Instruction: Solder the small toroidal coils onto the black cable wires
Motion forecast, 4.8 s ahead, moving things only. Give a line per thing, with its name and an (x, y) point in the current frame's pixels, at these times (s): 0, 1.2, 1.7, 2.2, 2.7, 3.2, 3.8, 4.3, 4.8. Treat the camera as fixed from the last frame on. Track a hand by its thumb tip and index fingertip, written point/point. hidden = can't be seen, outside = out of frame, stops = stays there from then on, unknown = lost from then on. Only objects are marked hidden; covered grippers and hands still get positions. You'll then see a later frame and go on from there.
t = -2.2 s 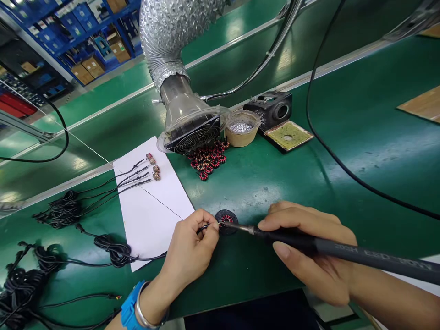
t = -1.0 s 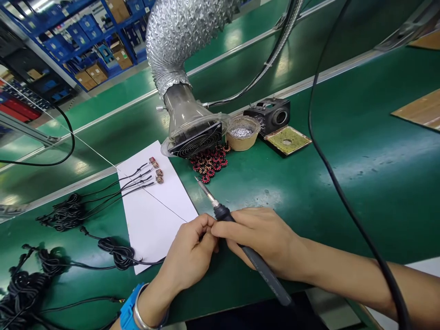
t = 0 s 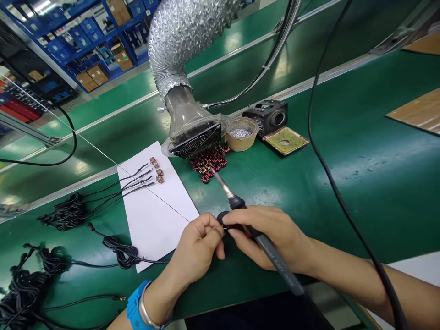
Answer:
soldering iron: (260, 237) (355, 253) (342, 244) (343, 258) (351, 261) (332, 241) (246, 222) (253, 232) (261, 233)
bundled black cable: (124, 252) (131, 252) (132, 251) stops
right hand: (241, 230)/(227, 225) (297, 242)/(281, 223) (288, 237)/(276, 230) (293, 249)/(278, 239) (302, 251)/(286, 239) (283, 224)/(277, 209) (233, 218)/(220, 217) (235, 224)/(219, 223) (240, 221)/(224, 215)

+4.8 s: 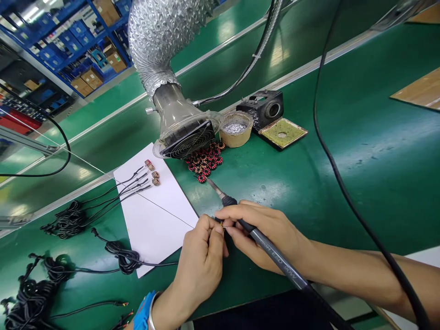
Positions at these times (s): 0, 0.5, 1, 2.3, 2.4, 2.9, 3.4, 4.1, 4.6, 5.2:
soldering iron: (256, 236) (256, 251) (342, 230) (293, 226) (325, 240) (335, 237) (331, 241) (338, 251) (332, 171) (278, 195)
thin solder wire: (159, 207) (156, 205) (158, 201) (160, 197) (160, 196) (160, 198) (160, 198) (161, 198) (158, 202) (159, 210)
left hand: (219, 224)/(223, 241) (222, 231)/(223, 244) (224, 218)/(224, 229) (221, 219)/(220, 229) (221, 220)/(219, 229) (221, 222)/(221, 230) (221, 221)/(221, 230) (223, 222)/(221, 232) (218, 222)/(218, 233) (228, 237)/(220, 220)
right hand: (235, 223)/(218, 218) (241, 239)/(222, 241) (283, 218)/(270, 196) (255, 216)/(240, 202) (274, 225)/(256, 205) (287, 231)/(273, 221) (284, 237)/(269, 226) (293, 242)/(275, 231) (280, 167)/(269, 151) (253, 190)/(244, 185)

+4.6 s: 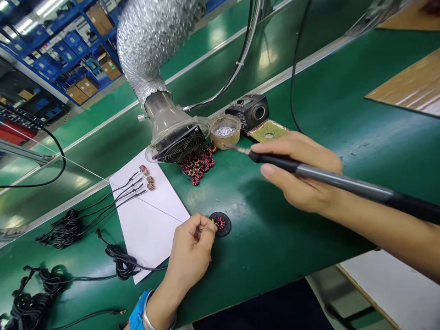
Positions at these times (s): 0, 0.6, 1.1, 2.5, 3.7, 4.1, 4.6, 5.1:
soldering iron: (306, 171) (265, 194) (244, 227) (231, 220) (233, 221) (234, 219) (238, 216) (240, 217)
bundled black cable: (124, 263) (124, 265) (123, 269) (136, 265) stops
left hand: (212, 223)/(212, 235) (222, 238)/(215, 222) (218, 237)/(215, 219) (200, 234)/(211, 233) (198, 237)/(207, 237) (199, 237)/(207, 238) (201, 238)/(211, 237) (202, 237)/(211, 238)
right hand: (262, 168)/(251, 154) (243, 190)/(233, 186) (226, 224)/(219, 225) (214, 224)/(203, 223) (223, 239)/(200, 220) (216, 238)/(203, 221) (216, 229)/(206, 216) (220, 228)/(205, 216)

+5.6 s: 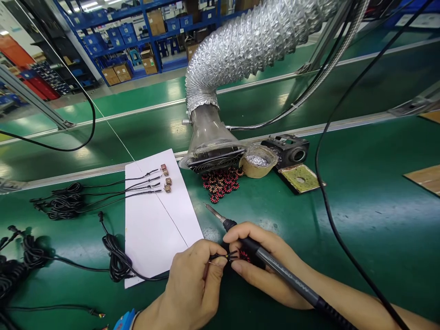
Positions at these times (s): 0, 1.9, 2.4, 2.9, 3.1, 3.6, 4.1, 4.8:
soldering iron: (267, 258) hidden hidden hidden (174, 214) (169, 206) (184, 217) (175, 208)
red toroidal coil: (243, 256) hidden hidden hidden hidden hidden (151, 205) (161, 202)
bundled black cable: (118, 260) (153, 242) (156, 238) (66, 217) (74, 209) (84, 211) (73, 220) (78, 220)
thin solder wire: (167, 209) hidden (85, 199) (38, 184) (20, 179) (51, 170) (79, 176) (110, 167)

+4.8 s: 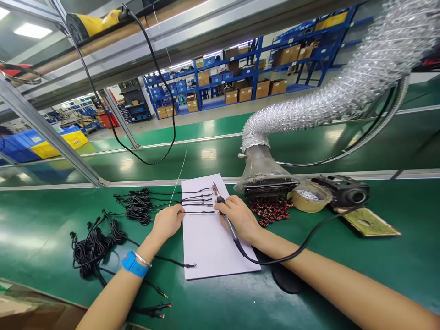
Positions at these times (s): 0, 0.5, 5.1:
soldering iron: (228, 220) (243, 226) hidden
left hand: (182, 214)/(183, 214) (185, 213)/(185, 215) (275, 259)/(274, 270)
right hand: (225, 213)/(216, 211) (236, 222)/(228, 220) unknown

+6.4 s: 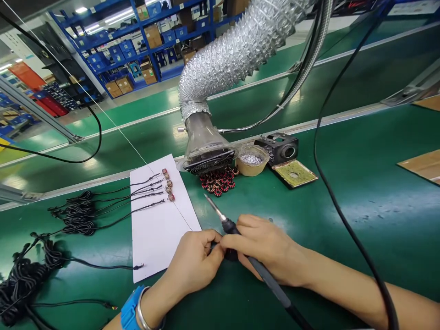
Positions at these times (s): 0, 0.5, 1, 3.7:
soldering iron: (249, 254) (266, 257) (264, 240) (270, 247)
bundled black cable: (55, 254) (55, 254) (55, 254) (94, 265)
left hand: (222, 246)/(224, 258) (219, 247)/(220, 253) (219, 246)/(222, 251) (134, 289)/(145, 280)
right hand: (237, 244)/(226, 247) (252, 250)/(240, 250) (249, 241)/(239, 235) (244, 238)/(236, 233)

